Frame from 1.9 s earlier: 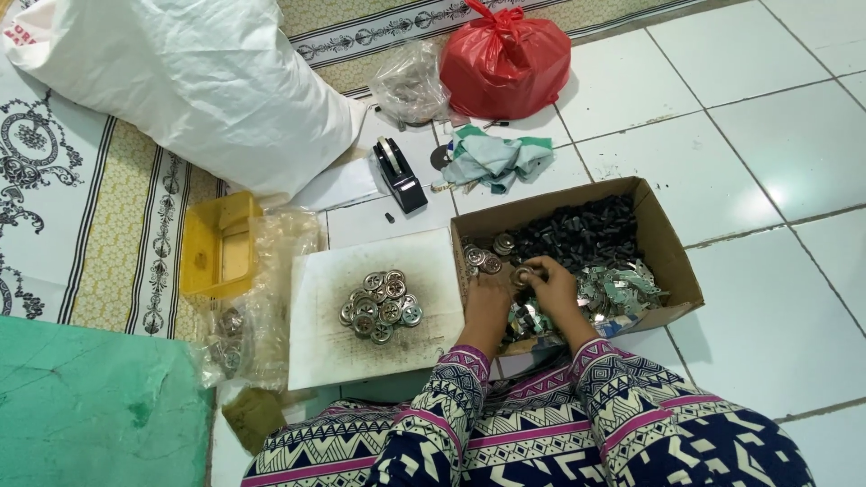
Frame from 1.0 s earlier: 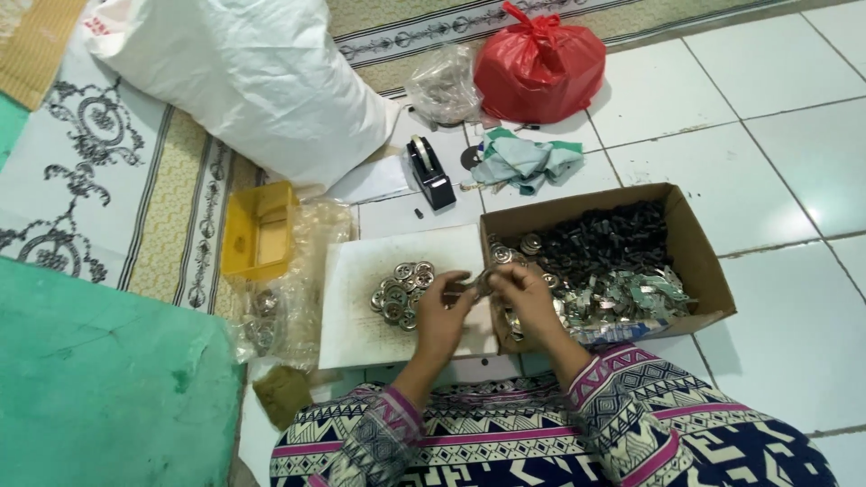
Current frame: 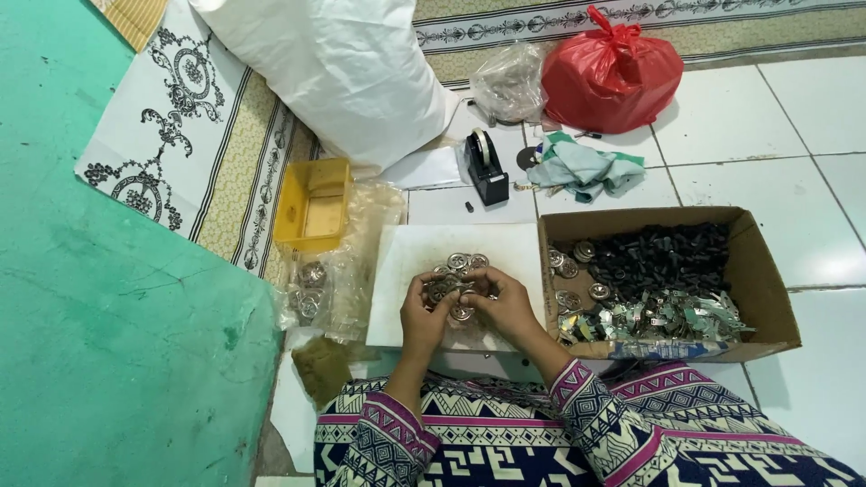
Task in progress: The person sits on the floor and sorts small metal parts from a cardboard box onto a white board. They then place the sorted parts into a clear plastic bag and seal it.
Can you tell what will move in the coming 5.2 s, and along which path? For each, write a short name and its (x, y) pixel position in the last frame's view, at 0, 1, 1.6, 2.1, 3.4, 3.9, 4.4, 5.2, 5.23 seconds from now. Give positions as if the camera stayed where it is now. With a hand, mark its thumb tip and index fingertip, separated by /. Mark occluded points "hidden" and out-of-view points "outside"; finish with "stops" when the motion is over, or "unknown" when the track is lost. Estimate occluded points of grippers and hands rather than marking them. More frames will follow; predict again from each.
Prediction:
handful of round metal discs: (568, 300) (568, 300) (568, 300) (596, 284) (456, 289) (445, 283) hidden hidden hidden
left hand: (457, 292)/(442, 277) (416, 279)/(421, 266) (542, 302)/(550, 290) (580, 307)/(579, 303) (444, 296)/(440, 276) (433, 289)/(423, 267) (350, 278)/(334, 264) (348, 271)/(339, 260) (342, 268)/(334, 258)
right hand: (460, 301)/(464, 277) (477, 291)/(474, 275) (598, 280)/(597, 267) (601, 301)/(598, 288) (468, 289)/(465, 271) (463, 289)/(459, 271) (379, 277)/(381, 255) (368, 266)/(362, 251) (367, 267)/(360, 252)

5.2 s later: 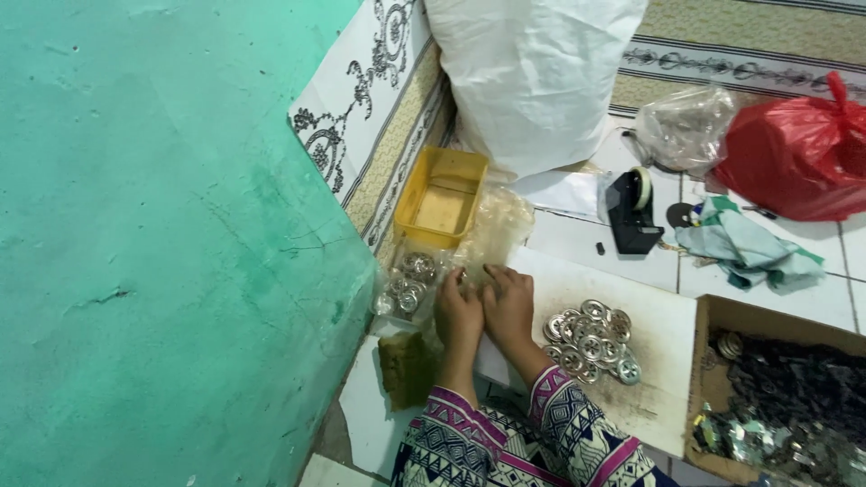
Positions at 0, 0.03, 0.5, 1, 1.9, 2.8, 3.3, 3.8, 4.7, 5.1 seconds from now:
small clear plastic bag: (476, 268) (476, 268) (491, 304) (627, 433) (646, 450) outside outside (660, 484) (565, 374) (595, 387)
left hand: (470, 287)/(462, 271) (468, 283)/(460, 269) (515, 310)/(492, 302) outside/(682, 466) outside/(642, 458) outside/(651, 467) outside/(653, 470) outside/(644, 465) (535, 381)/(534, 356) (576, 389)/(565, 362)
right hand: (488, 286)/(485, 269) (489, 289)/(485, 270) (525, 382)/(516, 351) outside/(653, 485) outside/(659, 480) outside/(652, 478) outside/(669, 462) outside/(684, 444) (609, 389)/(611, 357) (611, 381)/(613, 354)

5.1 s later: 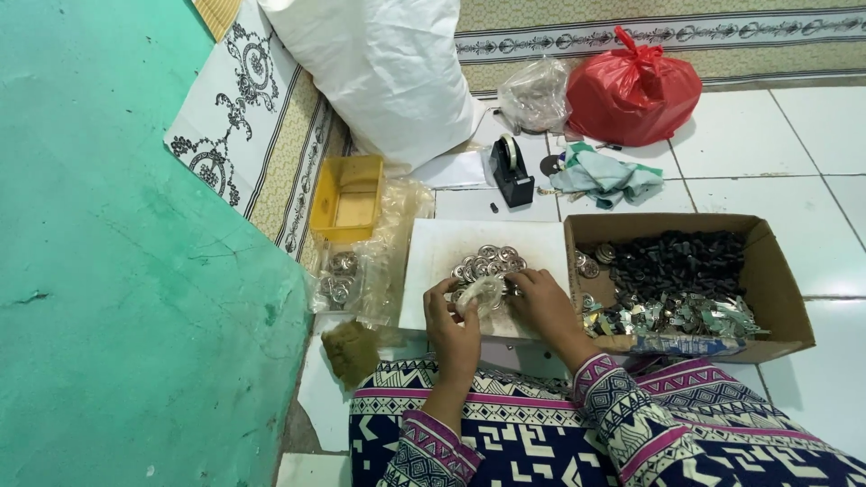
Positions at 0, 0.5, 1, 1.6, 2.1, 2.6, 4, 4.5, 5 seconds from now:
small clear plastic bag: (482, 295) (488, 296) (492, 294) (500, 289) (493, 296) stops
handful of round metal discs: hidden (514, 283) (517, 280) (526, 255) (498, 288) (500, 293) (494, 292) (499, 301) hidden
left hand: (470, 303)/(454, 282) (480, 303)/(459, 283) (483, 298)/(463, 281) (492, 291)/(473, 274) (483, 290)/(462, 276) (489, 294)/(468, 276) (485, 294)/(458, 277) (487, 298)/(464, 280) (484, 298)/(466, 281)
right hand: (512, 299)/(507, 277) (516, 288)/(518, 278) (513, 289)/(513, 273) (530, 264)/(528, 250) (509, 291)/(500, 284) (510, 286)/(506, 269) (507, 286)/(504, 262) (509, 286)/(505, 274) (502, 273)/(499, 256)

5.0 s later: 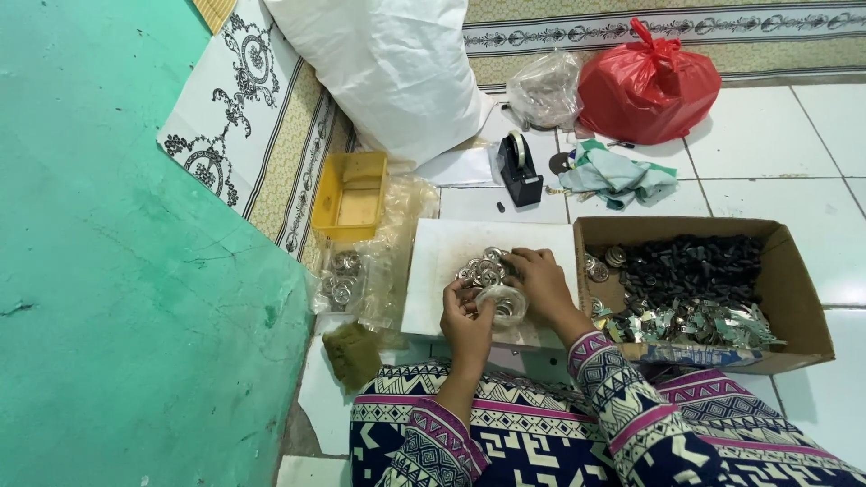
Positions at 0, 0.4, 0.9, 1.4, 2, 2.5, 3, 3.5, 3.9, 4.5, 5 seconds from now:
handful of round metal discs: (511, 262) (526, 276) (541, 267) (513, 293) hidden hidden hidden hidden hidden hidden hidden
handful of round metal discs: hidden hidden hidden hidden (489, 269) (527, 265) (507, 286) hidden hidden hidden hidden
handful of round metal discs: hidden hidden hidden hidden hidden hidden hidden (508, 273) (513, 276) (526, 282) (520, 276)
right hand: (508, 277)/(505, 258) (520, 291)/(520, 270) (532, 274)/(542, 265) (516, 297)/(508, 287) (493, 289)/(480, 260) (519, 277)/(518, 252) (495, 294)/(492, 275) (518, 297)/(506, 261) (520, 298)/(509, 280) (527, 305)/(521, 290) (517, 281)/(512, 266)

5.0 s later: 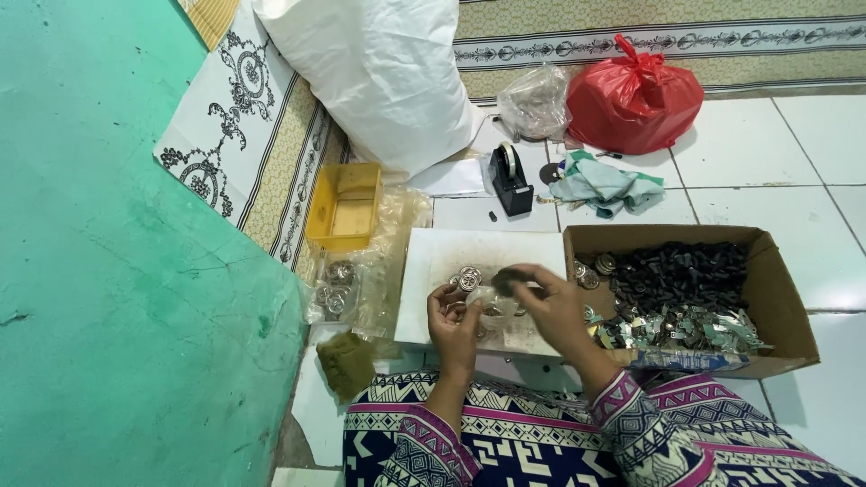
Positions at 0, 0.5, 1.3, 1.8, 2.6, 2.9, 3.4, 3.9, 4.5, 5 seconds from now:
small clear plastic bag: (492, 308) (489, 307) (486, 308) (491, 311) (487, 305) (483, 311) (488, 305) (474, 314) (484, 308) (490, 303)
handful of round metal discs: (509, 281) (493, 307) hidden hidden hidden hidden hidden hidden hidden hidden
handful of round metal discs: hidden hidden hidden (501, 288) (525, 274) (494, 283) (496, 305) hidden hidden hidden
handful of round metal discs: hidden hidden hidden hidden hidden hidden hidden (497, 292) (512, 276) (529, 260)
left hand: (482, 304)/(455, 287) (480, 306)/(456, 287) (472, 315)/(455, 292) (478, 312)/(458, 289) (471, 296)/(445, 286) (468, 294)/(444, 287) (482, 307)/(454, 289) (462, 317)/(435, 297) (477, 309)/(451, 293) (479, 301)/(454, 286)
right hand: (506, 287)/(501, 272) (494, 309)/(487, 300) (497, 293)/(496, 277) (511, 315)/(495, 292) (525, 282)/(520, 263) (493, 288)/(487, 267) (504, 304)/(495, 280) (499, 294)/(499, 279) (484, 308)/(489, 294) (519, 274)/(536, 257)

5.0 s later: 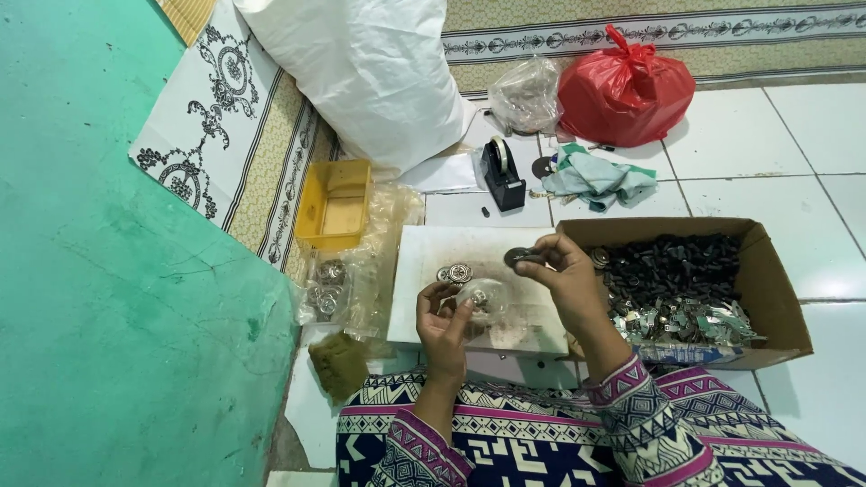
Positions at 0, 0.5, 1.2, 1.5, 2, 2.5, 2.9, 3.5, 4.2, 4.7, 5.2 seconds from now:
small clear plastic bag: (483, 302) (475, 305) (468, 310) (426, 303) (434, 296) (464, 296) (477, 293) (478, 292) (471, 301) (467, 301) (469, 291)
handful of round metal discs: (522, 257) (477, 292) hidden hidden hidden hidden hidden hidden hidden hidden hidden
handful of round metal discs: (456, 273) (456, 273) (456, 273) (456, 273) (464, 275) (492, 267) (513, 277) (507, 276) (477, 273) (465, 289) hidden
left hand: (472, 300)/(447, 286) (465, 297)/(443, 285) (455, 316)/(437, 292) (415, 312)/(389, 303) (430, 302)/(408, 290) (453, 300)/(431, 284) (461, 294)/(439, 282) (462, 294)/(439, 282) (456, 289)/(436, 284) (460, 292)/(441, 282) (467, 299)/(440, 280)
right hand: (513, 272)/(529, 254) (490, 297)/(475, 279) (479, 280)/(477, 269) (470, 298)/(470, 274) (465, 307)/(459, 293) (503, 290)/(490, 275) (513, 288)/(507, 272) (519, 292)/(514, 280) (497, 285)/(496, 266) (475, 287)/(458, 275) (479, 274)/(480, 249)

